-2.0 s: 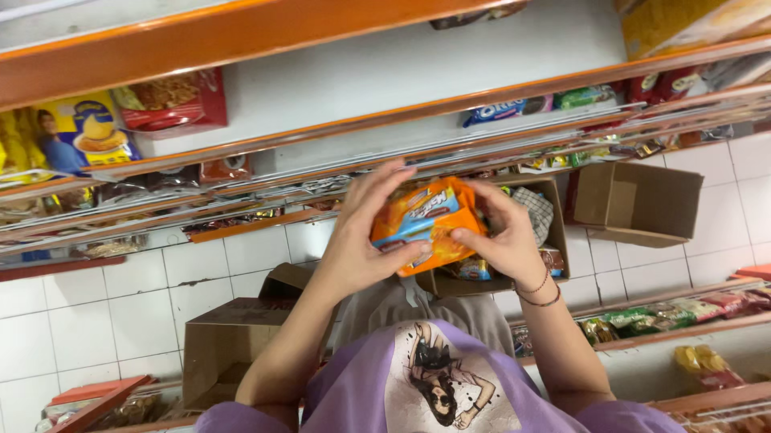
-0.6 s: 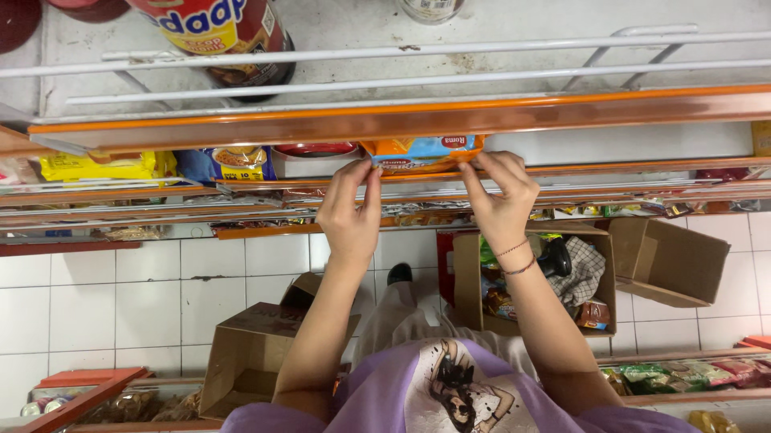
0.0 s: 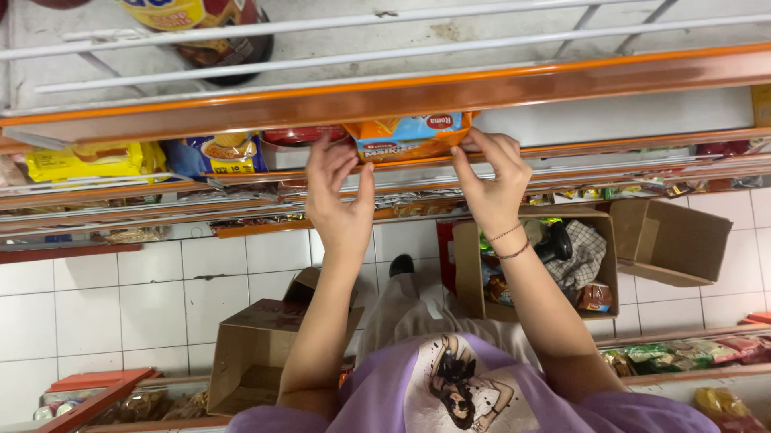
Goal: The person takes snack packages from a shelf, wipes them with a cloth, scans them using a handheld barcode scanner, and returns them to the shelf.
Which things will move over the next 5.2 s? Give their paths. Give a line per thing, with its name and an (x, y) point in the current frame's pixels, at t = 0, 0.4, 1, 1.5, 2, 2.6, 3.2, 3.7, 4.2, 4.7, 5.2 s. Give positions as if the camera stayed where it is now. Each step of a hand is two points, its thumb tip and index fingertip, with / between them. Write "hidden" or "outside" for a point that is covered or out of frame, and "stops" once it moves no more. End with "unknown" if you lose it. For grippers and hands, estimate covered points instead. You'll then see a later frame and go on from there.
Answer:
orange Malkist cracker pack: (410, 136) (383, 136) (383, 136) (383, 136) (383, 136) (383, 136) (383, 136) (383, 136) (383, 136) hidden hidden
brown Malkist cracker pack: (594, 297) (594, 297) (594, 297) (594, 297) (614, 313) (642, 310) (564, 275) (421, 195) (406, 156) stops
left hand: (367, 167)/(329, 136) (461, 232)/(460, 211) (597, 314)/(610, 303) (588, 309)/(587, 306) (632, 325)/(635, 313) (649, 317)/(646, 286) (545, 305)/(514, 234) (394, 237)/(356, 209) (371, 201)/(333, 173) (372, 185)/(333, 154) (370, 174)/(337, 148)
right hand: (457, 147)/(466, 131) (518, 212)/(532, 199) (650, 305)/(659, 299) (657, 330)/(663, 324) (622, 337)/(648, 298) (686, 326)/(686, 300) (580, 318)/(630, 265) (458, 235)/(493, 191) (439, 191)/(466, 153) (441, 176)/(451, 152) (436, 163)/(457, 152)

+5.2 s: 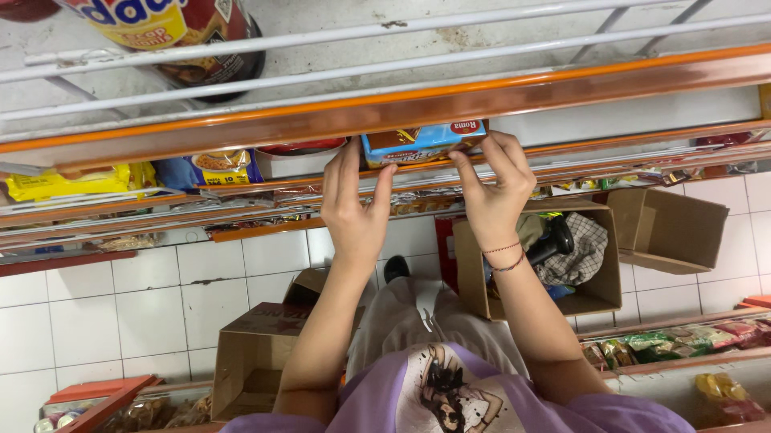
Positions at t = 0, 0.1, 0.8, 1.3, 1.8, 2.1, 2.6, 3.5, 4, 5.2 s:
brown Malkist cracker pack: (424, 143) (424, 142) (412, 136) (359, 154) stops
brown Malkist cracker pack: hidden hidden hidden hidden hidden hidden (586, 254) (640, 319) (635, 302) (602, 320)
checkered cloth: (578, 249) (578, 249) (578, 249) (578, 249) (578, 249) (578, 249) (593, 256) (615, 279) (650, 275) (650, 275)
left hand: (390, 165)/(356, 139) (389, 167)/(358, 139) (377, 165)/(358, 151) (513, 264)/(516, 246) (586, 309)/(607, 292) (577, 297)/(581, 288) (576, 301)/(592, 267) (582, 313)/(588, 282) (624, 292)/(611, 274) (531, 257)/(537, 229)
right hand: (455, 151)/(477, 138) (455, 152)/(477, 139) (464, 150)/(472, 138) (559, 237)/(568, 221) (636, 310)/(640, 303) (607, 310)/(610, 302) (593, 269)/(590, 270) (657, 336)/(658, 337) (628, 336)/(641, 336) (610, 310)/(603, 302)

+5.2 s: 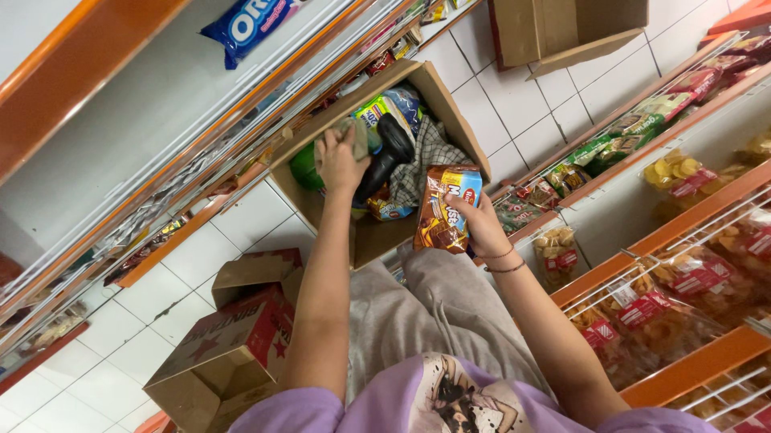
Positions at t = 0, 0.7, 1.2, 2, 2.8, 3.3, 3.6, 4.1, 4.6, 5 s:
brown Malkist cracker pack: (448, 209) (446, 216) (496, 221) (427, 245) (472, 201) (424, 244) (468, 207) (400, 270) (491, 196) (564, 186)
olive green cloth: (357, 136) (396, 183) (437, 235) (379, 196) (370, 220) (368, 201) (391, 248) (352, 189) (441, 233) (389, 136)
left hand: (366, 163)/(353, 126) (398, 215)/(395, 180) (451, 281)/(460, 239) (378, 269)/(371, 193) (364, 250)/(358, 208) (388, 267)/(356, 208) (393, 284)/(387, 236) (341, 274)/(346, 203) (462, 314)/(481, 299) (405, 176)/(400, 148)
right hand: (448, 196)/(445, 185) (457, 208)/(441, 179) (497, 227)/(471, 167) (460, 203)/(415, 186) (533, 180)/(463, 159) (433, 260)/(442, 178) (511, 218)/(472, 171) (446, 248)/(435, 173) (547, 195)/(476, 164) (640, 189)/(577, 152)

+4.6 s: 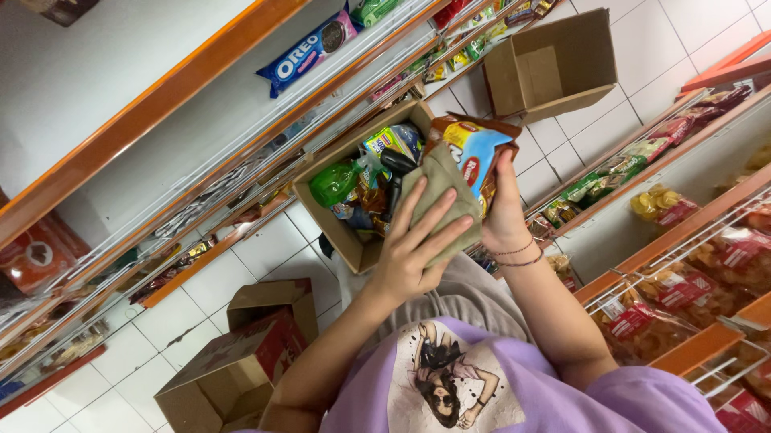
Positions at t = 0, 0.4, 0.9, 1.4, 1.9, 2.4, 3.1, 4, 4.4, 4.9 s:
brown Malkist cracker pack: (473, 159) (531, 163) (533, 200) (531, 201) (483, 210) (459, 208) (458, 217) (448, 209) (423, 204) (436, 209)
olive green cloth: (438, 204) (399, 149) (385, 151) stops
checkered cloth: (436, 165) (436, 165) (448, 174) (465, 183) (462, 157) (410, 167) (410, 194) (379, 197) (356, 193) (377, 174)
left hand: (453, 248)/(465, 221) (411, 171)/(408, 149) (443, 202)/(446, 171) (450, 199)/(461, 173) (489, 201)/(482, 159) (430, 195)/(424, 153) (432, 224)/(411, 147) (395, 232)/(386, 184) (388, 199)/(358, 152) (393, 194)/(381, 154)
right hand: (512, 152)/(463, 139) (584, 158)/(540, 139) (569, 195)/(545, 185) (554, 196)/(562, 178) (503, 190)/(481, 168) (484, 181)/(450, 158) (475, 187)/(452, 175) (475, 167)/(434, 174) (438, 173)/(434, 152) (441, 220)/(428, 158)

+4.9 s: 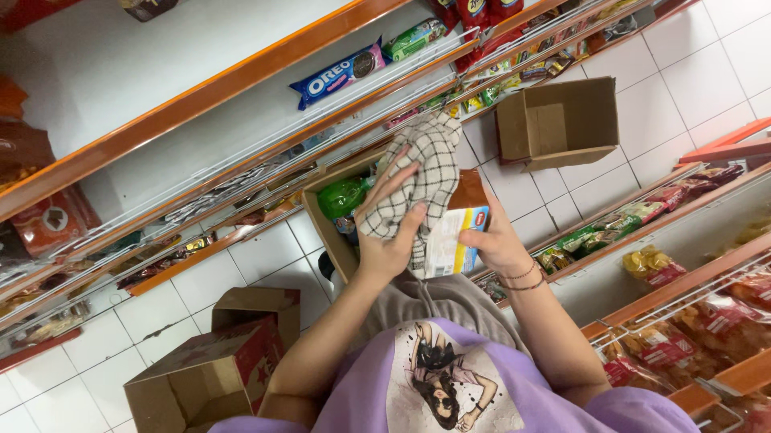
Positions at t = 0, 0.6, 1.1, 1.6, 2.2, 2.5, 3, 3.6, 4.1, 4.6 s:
brown Malkist cracker pack: (455, 226) (530, 164) (518, 199) (512, 210) (493, 198) (491, 189) (481, 179) (519, 190) (449, 190) (285, 206)
checkered cloth: (419, 178) (451, 195) (468, 191) stops
black handheld barcode scanner: (434, 189) (434, 189) (434, 189) (423, 196) (416, 207) (429, 239) (433, 246) (430, 195) stops
left hand: (422, 203)/(416, 165) (458, 236)/(449, 206) (432, 205)/(426, 195) (433, 208)/(408, 189) (423, 227)/(424, 211) (433, 257)/(426, 229) (431, 263)/(425, 233) (429, 216)/(420, 187) (428, 202)/(418, 169) (272, 237)/(231, 185)
right hand: (460, 236)/(452, 178) (563, 170)/(528, 151) (551, 206)/(518, 196) (517, 219)/(516, 204) (495, 217)/(515, 181) (500, 193)/(502, 167) (492, 179)/(492, 158) (499, 215)/(541, 178) (430, 248)/(452, 209) (338, 215)/(350, 157)

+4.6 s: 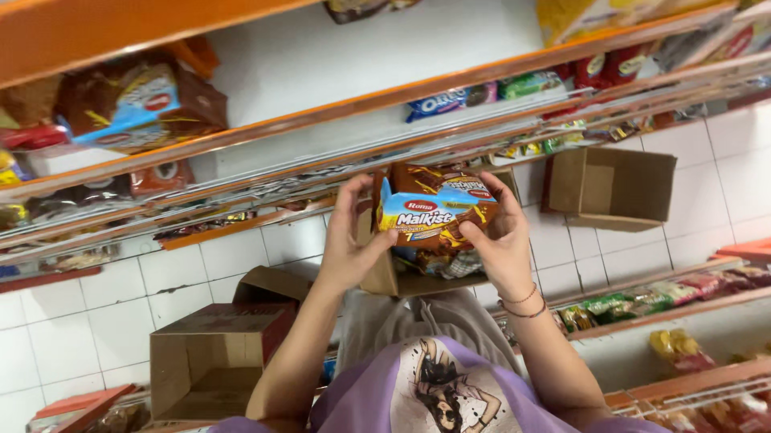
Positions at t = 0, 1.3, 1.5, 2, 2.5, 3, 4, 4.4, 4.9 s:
brown Malkist cracker pack: (434, 207) (265, 80) (267, 78) (270, 81) (276, 71) (276, 71) hidden hidden hidden
black handheld barcode scanner: (479, 221) (479, 221) (479, 221) (479, 221) (479, 221) (479, 221) (434, 226) (408, 249) (413, 250)
left hand: (397, 229)/(376, 174) (185, 134)/(94, 108) (184, 136)/(100, 114) (175, 132)/(101, 114) (174, 142)/(64, 156) (396, 230)/(383, 211) (463, 241)/(457, 219) (449, 254)/(439, 248) (456, 257)/(449, 247)
right hand: (458, 225)/(481, 174) (339, 78)/(353, 36) (333, 76)/(358, 29) (337, 80)/(352, 46) (342, 88)/(381, 25) (505, 173)/(529, 153) (489, 243)/(508, 222) (469, 223)/(490, 219) (477, 228)/(499, 221)

